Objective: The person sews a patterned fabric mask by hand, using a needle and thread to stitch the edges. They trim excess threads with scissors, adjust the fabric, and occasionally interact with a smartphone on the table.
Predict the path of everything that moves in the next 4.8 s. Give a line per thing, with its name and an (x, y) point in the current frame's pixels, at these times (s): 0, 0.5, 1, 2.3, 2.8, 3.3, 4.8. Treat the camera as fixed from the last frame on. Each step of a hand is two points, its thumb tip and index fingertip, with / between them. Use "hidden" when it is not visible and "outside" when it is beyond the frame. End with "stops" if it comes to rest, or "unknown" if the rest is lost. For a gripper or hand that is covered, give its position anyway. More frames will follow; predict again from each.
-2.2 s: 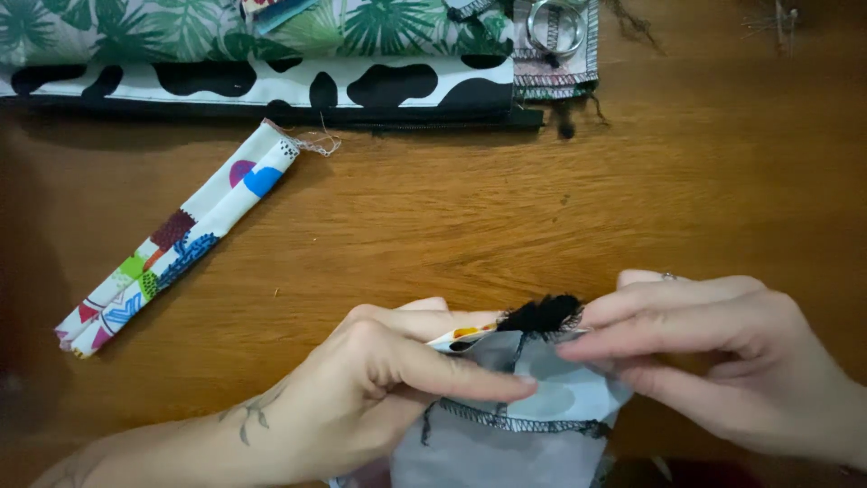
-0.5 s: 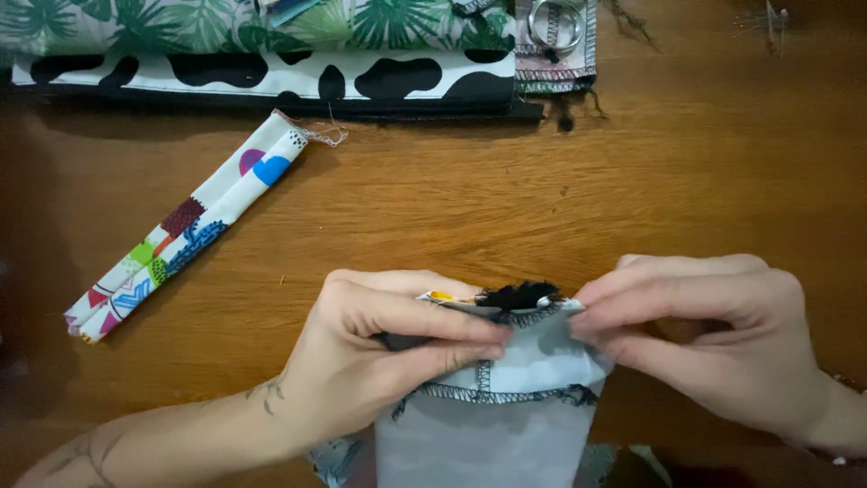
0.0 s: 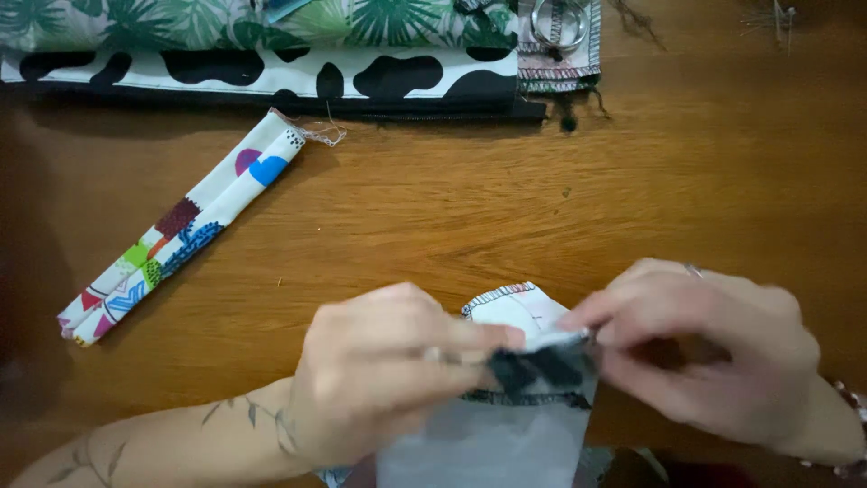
grey inside-out fabric pouch with black zipper: (494, 404) (516, 389) (497, 401) (528, 395) (529, 395) (529, 390) (495, 403)
left hand: (472, 387)/(484, 379) (490, 405)/(484, 407) (466, 392)/(486, 391) (470, 446)/(469, 446) (489, 419)/(492, 425) (485, 423)/(491, 424) (510, 359)/(491, 305)
right hand: (586, 355)/(605, 343) (614, 414)/(587, 383) (592, 369)/(604, 366) (632, 471)/(604, 445) (612, 430)/(605, 430) (627, 440)/(609, 433) (570, 353)/(564, 331)

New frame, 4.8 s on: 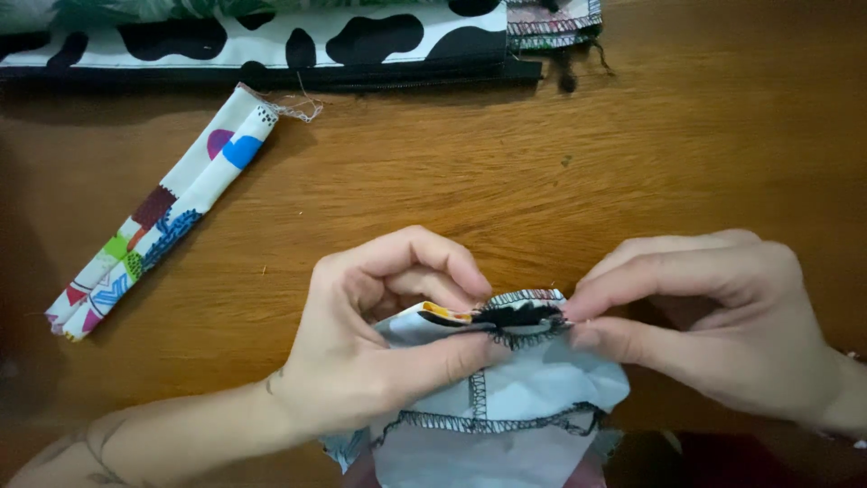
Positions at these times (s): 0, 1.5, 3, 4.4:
grey inside-out fabric pouch with black zipper: (490, 400) outside (495, 448) (483, 470)
left hand: (506, 354)/(484, 294) (483, 462)/(489, 441) (486, 388)/(519, 352) (503, 397)/(494, 364)
right hand: (573, 344)/(566, 320) (561, 434)/(541, 410) (571, 384)/(554, 364) (536, 395)/(533, 365)

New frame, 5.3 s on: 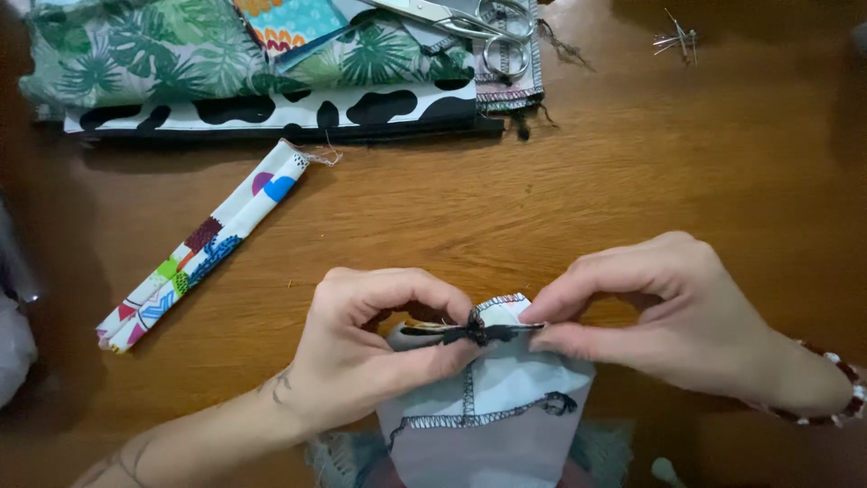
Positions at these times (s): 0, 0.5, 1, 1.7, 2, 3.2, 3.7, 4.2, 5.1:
grey inside-out fabric pouch with black zipper: (485, 407) (493, 419) (530, 367) (536, 340) (534, 344) (531, 355) (531, 358) (526, 351) (558, 295)
left hand: (478, 347)/(468, 323) (495, 329)/(489, 311) (545, 265)/(540, 245) (543, 280)/(534, 257) (544, 279)/(535, 259) (543, 289)/(536, 264) (543, 290)/(535, 267) (540, 280)/(532, 247) (513, 263)/(463, 254)
right hand: (537, 343)/(526, 321) (689, 35)/(718, 16) outside outside outside outside outside unknown

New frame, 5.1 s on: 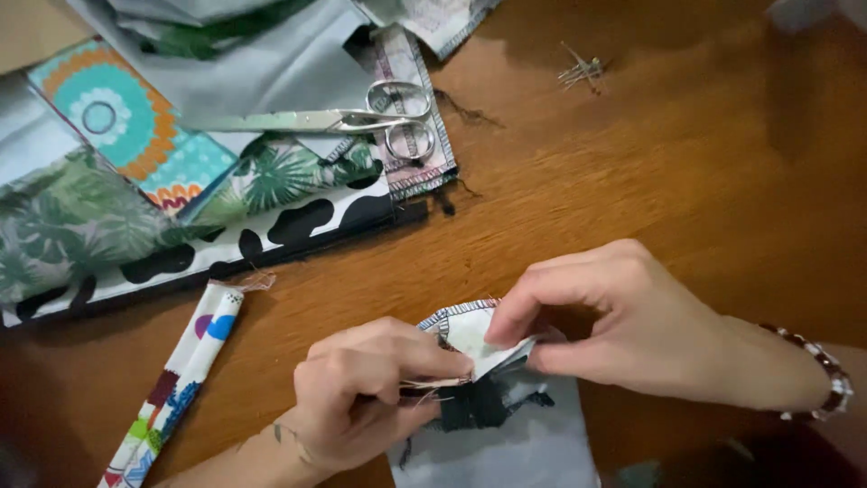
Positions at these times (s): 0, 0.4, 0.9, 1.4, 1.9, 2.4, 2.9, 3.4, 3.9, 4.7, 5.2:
grey inside-out fabric pouch with black zipper: (490, 413) (474, 415) (485, 448) (490, 467) (487, 472) (470, 450) (458, 437) (468, 435) (465, 422) stops
left hand: (435, 398)/(384, 400) (443, 402)/(406, 405) (474, 377)/(398, 372) (483, 371)/(405, 353) (486, 370)/(406, 347) (472, 365)/(400, 343) (464, 362)/(397, 342) (463, 365)/(401, 357) (419, 393)/(421, 415) (456, 347)/(380, 343) (460, 357)/(390, 360)
right hand: (529, 347)/(497, 342) (507, 411)/(487, 366) (596, 92)/(617, 54) (594, 80)/(606, 60) (623, 59)/(636, 53) (557, 279)/(529, 281) (528, 369)/(523, 362) (530, 353)/(529, 355) (523, 347)/(524, 350) (523, 372)/(509, 365) (508, 352)/(510, 351)

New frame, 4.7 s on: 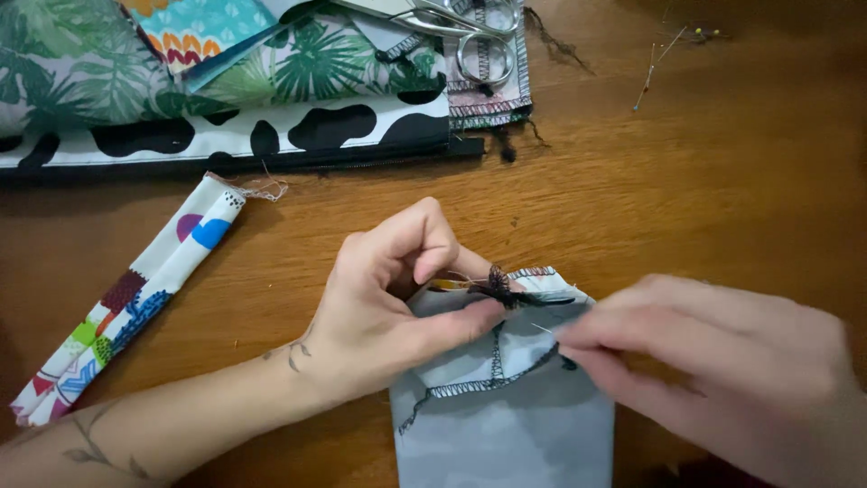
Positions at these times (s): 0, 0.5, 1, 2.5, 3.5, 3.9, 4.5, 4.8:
grey inside-out fabric pouch with black zipper: (504, 393) (502, 396) (512, 400) (519, 418) (516, 440) (518, 445) (536, 417) (536, 402)
sewing pin: (543, 328) (532, 311) hidden hidden hidden hidden hidden hidden
left hand: (503, 307)/(418, 284) (504, 320)/(429, 306) (479, 321)/(498, 328) (503, 369)/(489, 308) (511, 402)/(515, 353) (520, 407)/(520, 364) (513, 420)/(530, 403) (513, 478)/(533, 406)
right hand: (575, 351)/(563, 339) (559, 326)/(563, 325) (562, 325)/(559, 323) (579, 372)/(725, 372) (569, 396)/(695, 394) (573, 457)/(659, 382) (620, 403)/(626, 393) (653, 460)/(625, 430)

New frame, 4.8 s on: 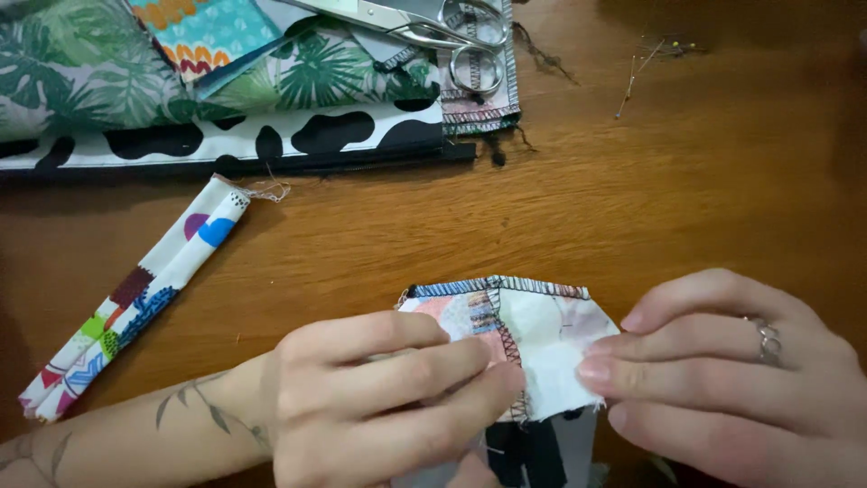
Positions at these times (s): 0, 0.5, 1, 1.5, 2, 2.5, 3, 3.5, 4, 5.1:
grey inside-out fabric pouch with black zipper: (515, 380) (496, 398) (510, 379) (502, 374) (524, 364) (528, 368) (511, 370) (478, 406) outside (296, 422)
silver metal scissors: (400, 24) (400, 24) (400, 24) (400, 24) (400, 24) (400, 24) (400, 24) (400, 24) (400, 24) (430, 33)
left hand: (490, 444)/(511, 381) (506, 351)/(490, 281) (500, 336)/(508, 263) (475, 323)/(487, 292) (409, 423)/(419, 404) (446, 438)/(499, 359) (476, 310)/(481, 232) (514, 326)/(520, 289) (449, 360)/(425, 362) (357, 354)/(353, 278)
right hand: (623, 431)/(599, 406) (546, 344)/(547, 334) (552, 325)/(577, 319) (601, 310)/(586, 289) (645, 369)/(600, 340) (646, 376)/(606, 349) (600, 308)/(602, 283) (548, 305)/(556, 274) (532, 128)/(526, 113) (500, 100)/(524, 85)

